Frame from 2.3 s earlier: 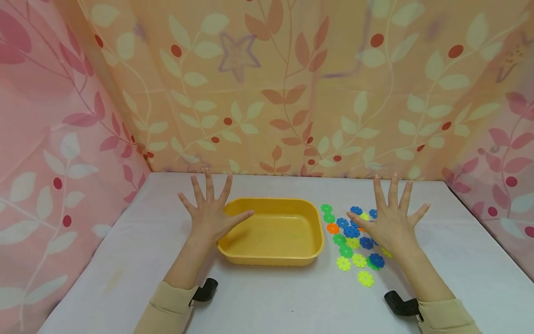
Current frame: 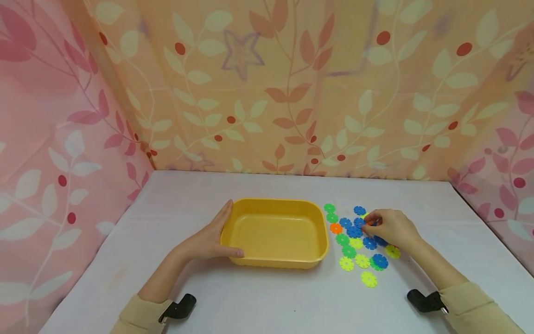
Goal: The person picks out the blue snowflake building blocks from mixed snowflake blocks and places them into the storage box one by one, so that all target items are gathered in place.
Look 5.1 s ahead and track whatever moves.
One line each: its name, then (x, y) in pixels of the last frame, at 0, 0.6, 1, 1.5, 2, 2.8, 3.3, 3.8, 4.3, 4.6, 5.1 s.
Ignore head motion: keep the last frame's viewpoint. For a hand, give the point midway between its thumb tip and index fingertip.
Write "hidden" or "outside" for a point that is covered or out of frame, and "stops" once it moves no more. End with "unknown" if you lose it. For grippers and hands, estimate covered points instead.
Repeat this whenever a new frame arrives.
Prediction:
blue snowflake block: (360, 223) (313, 207) (265, 213) (246, 214) (243, 222) stops
right hand: (363, 227) (317, 211) (269, 215) (249, 216) (247, 222) (247, 225) (248, 223) (273, 208) (352, 211) (361, 228) (357, 236)

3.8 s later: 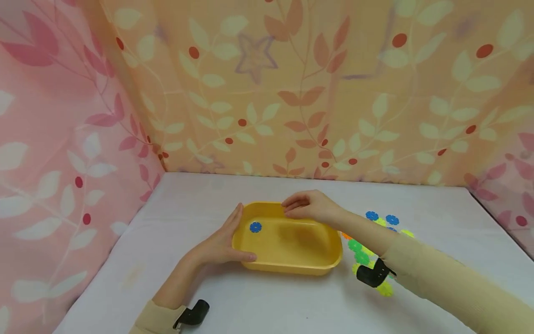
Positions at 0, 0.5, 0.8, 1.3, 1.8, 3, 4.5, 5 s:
blue snowflake block: (366, 237) (366, 237) (366, 237) (366, 237) (364, 239) (358, 230) (274, 230) (269, 229)
right hand: (285, 211) (365, 216) (374, 233) (370, 242) (368, 241) (364, 233) (277, 232) (272, 231)

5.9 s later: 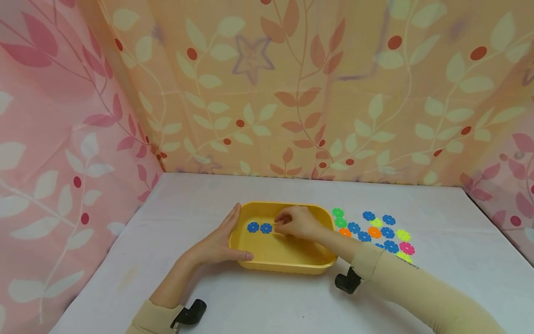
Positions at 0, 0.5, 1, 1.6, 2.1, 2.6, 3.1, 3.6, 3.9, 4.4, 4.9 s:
blue snowflake block: (353, 227) (353, 227) (353, 227) (353, 227) (352, 227) (351, 224) (337, 209) (301, 214) (287, 222) (280, 232) (279, 229)
right hand: (275, 227) (331, 212) (365, 226) (362, 232) (357, 231) (357, 227) (342, 214) (305, 218) (292, 225) (284, 234) (282, 232)

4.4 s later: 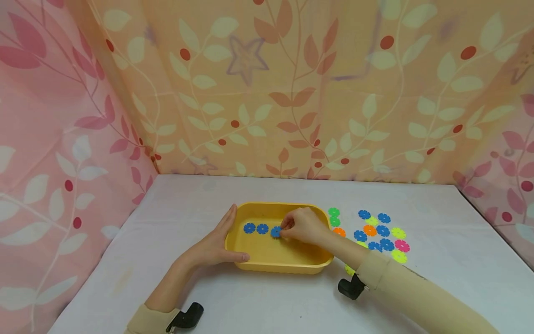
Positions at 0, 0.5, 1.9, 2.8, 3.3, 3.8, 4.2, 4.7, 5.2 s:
blue snowflake block: (360, 236) (360, 236) (360, 236) (360, 236) (360, 235) (357, 234) (346, 224) (322, 215) (293, 222)
right hand: (280, 234) (278, 232) (339, 221) (366, 239) (366, 239) (363, 236) (352, 229) (328, 220) (298, 225)

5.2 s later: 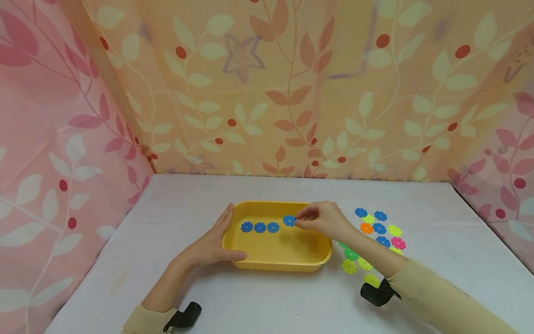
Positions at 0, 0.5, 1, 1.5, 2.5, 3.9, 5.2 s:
blue snowflake block: (372, 246) (372, 246) (372, 246) (372, 246) hidden (373, 245) (316, 217)
right hand: (295, 223) (289, 231) (288, 232) (287, 229) (310, 216) (377, 250) (322, 222)

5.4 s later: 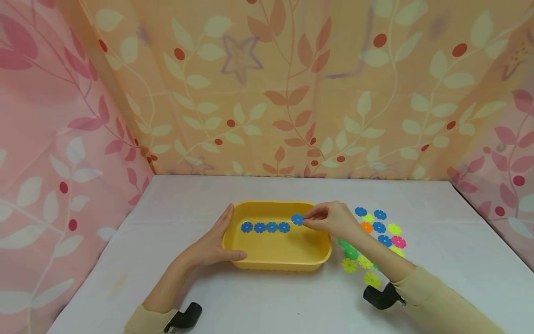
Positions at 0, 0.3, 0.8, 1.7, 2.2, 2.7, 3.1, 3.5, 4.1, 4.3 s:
right hand: (304, 223) (296, 227) (299, 230) (298, 228) (303, 214) (363, 210) (383, 213) stops

